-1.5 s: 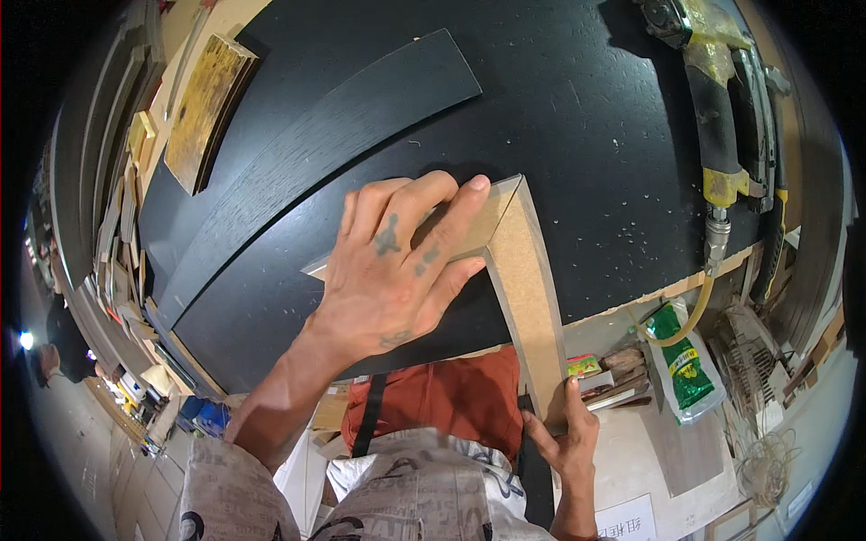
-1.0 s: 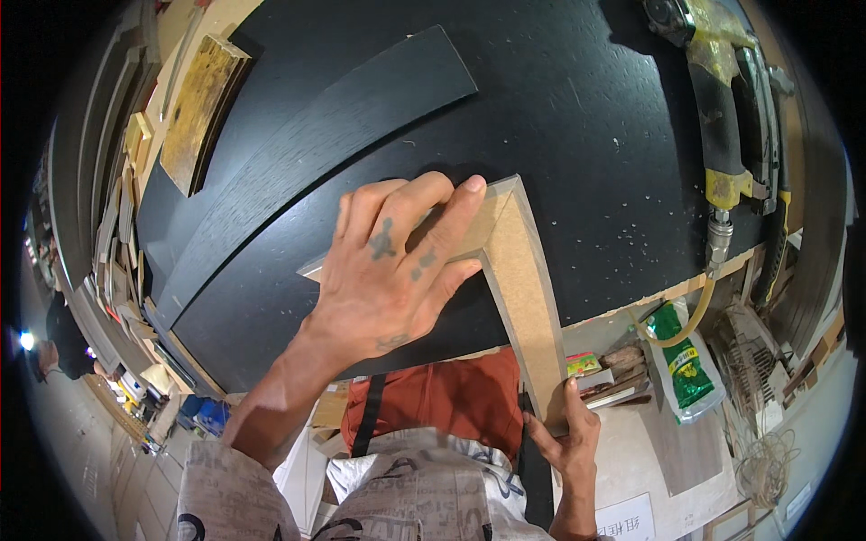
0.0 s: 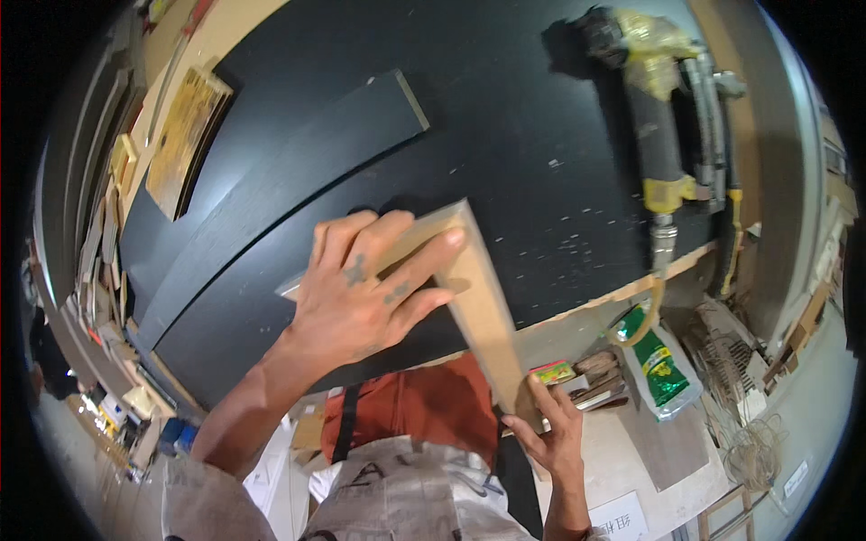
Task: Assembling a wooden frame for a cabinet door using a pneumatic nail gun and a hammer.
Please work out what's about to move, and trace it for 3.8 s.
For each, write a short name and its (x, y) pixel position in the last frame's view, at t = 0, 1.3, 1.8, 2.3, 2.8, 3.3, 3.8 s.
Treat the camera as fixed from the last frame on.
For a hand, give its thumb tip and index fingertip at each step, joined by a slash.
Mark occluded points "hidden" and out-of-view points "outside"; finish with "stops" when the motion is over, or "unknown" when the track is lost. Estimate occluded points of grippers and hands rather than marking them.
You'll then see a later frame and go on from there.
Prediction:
short mitered wooden strip: (386, 253) (383, 255) (381, 254) (387, 254) (245, 351) (179, 386) (180, 387)
long mitered wooden strip: (494, 338) (494, 349) (495, 350) (507, 356) (445, 324) (251, 283) (250, 260)
yellow pneumatic nail gun: (659, 97) (589, 212) (588, 209) (634, 160) (662, 52) stops
left hand: (439, 301)/(455, 244) (430, 285)/(448, 242) (431, 285)/(450, 239) (439, 275)/(459, 234) (291, 324)/(272, 296) (190, 364)/(174, 361) (121, 275)/(102, 263)
right hand: (512, 419)/(535, 373) (574, 224)/(630, 222) (577, 224)/(631, 219) (634, 160)/(681, 146) (522, 407)/(546, 349) (296, 295)/(285, 280) (277, 51)/(271, 23)

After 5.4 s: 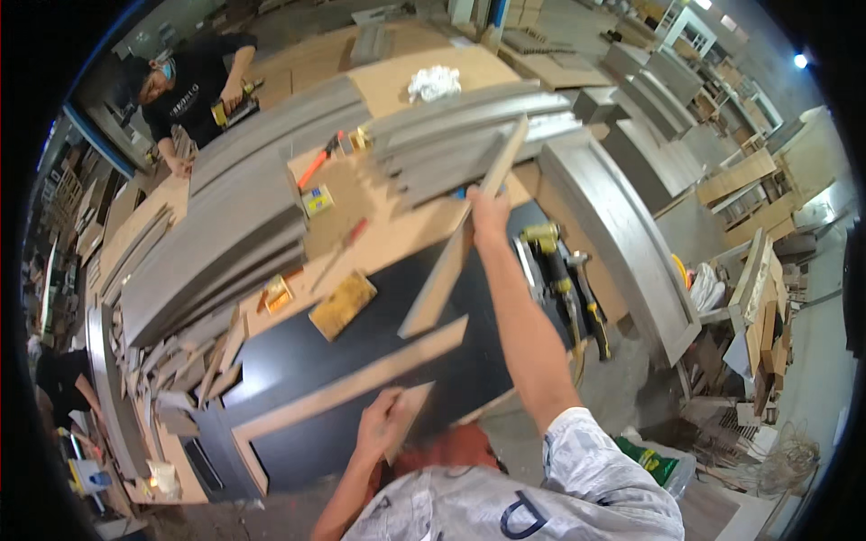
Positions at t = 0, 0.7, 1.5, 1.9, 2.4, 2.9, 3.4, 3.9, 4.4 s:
short mitered wooden strip: (409, 417) (457, 408) (468, 384) stops
long mitered wooden strip: (471, 223) (723, 402) (564, 381) (526, 424) stops
left hand: (412, 399)/(411, 388) (473, 414)/(469, 401) (475, 393)/(477, 363) (484, 390)/(486, 356) stops
right hand: (493, 192)/(508, 182) (740, 381)/(753, 364) (578, 436)/(597, 397) (544, 462)/(551, 430) (547, 465)/(552, 433) stops

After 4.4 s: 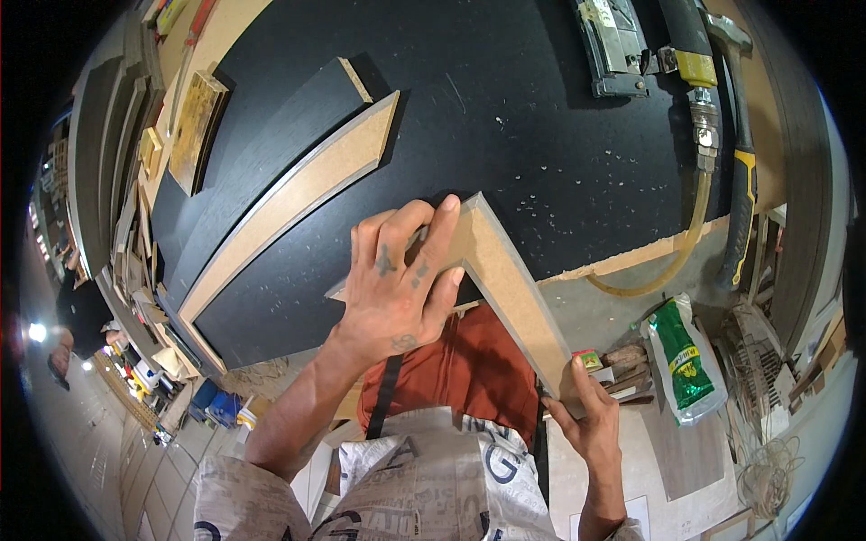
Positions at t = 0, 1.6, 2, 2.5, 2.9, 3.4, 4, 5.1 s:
yellow pneumatic nail gun: (649, 30) (622, 24) (642, 98) (610, 187) (607, 188) (608, 188) outside outside
short mitered wooden strip: (417, 253) (415, 255) (418, 257) (418, 254) (418, 253) (417, 254) (411, 248) (464, 243)
long mitered wooden strip: (533, 322) (541, 350) (542, 348) (543, 344) (543, 342) (539, 342) (549, 366) (340, 301)
left hand: (447, 274)/(452, 207) (455, 263)/(467, 218) (463, 270)/(480, 225) (460, 265)/(479, 224) (461, 267)/(476, 222) (458, 265)/(478, 223) (462, 253)/(473, 211) (282, 350)/(268, 322)
right hand: (547, 404)/(572, 356) (639, 57)/(683, 29) (669, 123)/(700, 84) (597, 206)/(666, 194) (593, 208)/(661, 199) (598, 206)/(660, 198) (607, 240)/(641, 221) (489, 260)/(486, 241)

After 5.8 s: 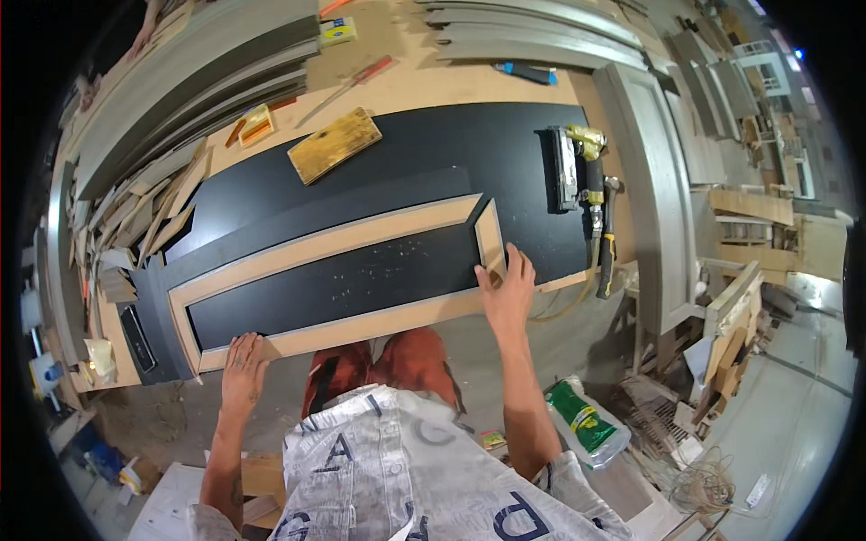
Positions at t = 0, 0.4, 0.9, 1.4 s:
left hand: (264, 366)/(259, 339) (252, 375)/(246, 348) stops
right hand: (487, 269)/(511, 248) (470, 264)/(494, 231) stops

